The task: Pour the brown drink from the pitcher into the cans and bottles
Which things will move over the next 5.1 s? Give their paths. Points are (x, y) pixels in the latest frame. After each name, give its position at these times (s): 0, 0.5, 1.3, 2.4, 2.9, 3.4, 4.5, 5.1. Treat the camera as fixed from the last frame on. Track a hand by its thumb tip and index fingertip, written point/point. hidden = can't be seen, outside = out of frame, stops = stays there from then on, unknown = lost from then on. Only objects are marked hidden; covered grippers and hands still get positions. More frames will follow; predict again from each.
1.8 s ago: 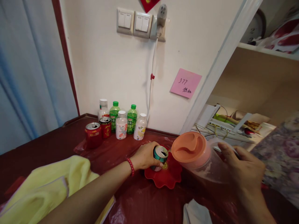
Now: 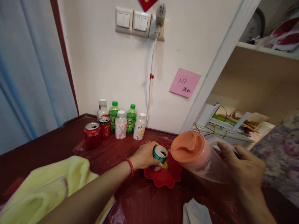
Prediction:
right hand: (218, 141)/(222, 154) (217, 141)/(222, 155) (217, 141)/(222, 154) (217, 141)/(222, 155) (217, 141)/(222, 155) (216, 141)/(222, 155) (214, 141)/(217, 151) (213, 142)/(216, 151)

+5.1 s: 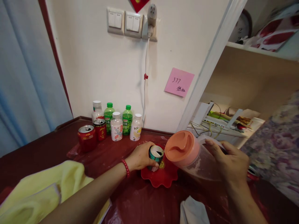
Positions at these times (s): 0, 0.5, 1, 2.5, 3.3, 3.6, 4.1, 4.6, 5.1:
clear pitcher with orange lid: (195, 157) (193, 157) (192, 156) (192, 156) (191, 156) (191, 157) (192, 157) (196, 151) (193, 149)
right hand: (206, 139)/(210, 149) (205, 140)/(209, 150) (204, 138)/(211, 152) (203, 137)/(212, 153) (202, 138)/(209, 152) (202, 138)/(208, 152) (214, 136)/(215, 152) (230, 139)/(222, 154) (227, 144)/(216, 156)

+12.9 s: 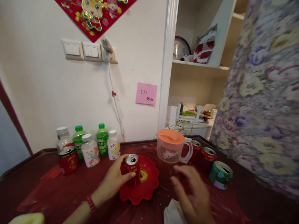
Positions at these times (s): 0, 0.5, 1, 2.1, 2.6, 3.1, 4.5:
clear pitcher with orange lid: (169, 152) (169, 152) (169, 152) (169, 152) (169, 152) (168, 152) (170, 162)
white cloth: (173, 214) (173, 214) (173, 214) outside (176, 213) stops
right hand: (175, 178)/(175, 170) (193, 137)/(187, 143) (208, 147)/(206, 149) outside unknown

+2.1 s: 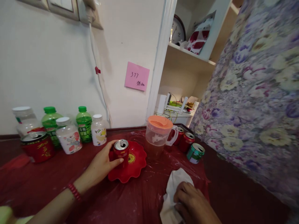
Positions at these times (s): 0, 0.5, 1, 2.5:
clear pitcher with orange lid: (157, 137) (157, 137) (156, 137) (159, 145)
white cloth: (177, 195) (170, 184) stops

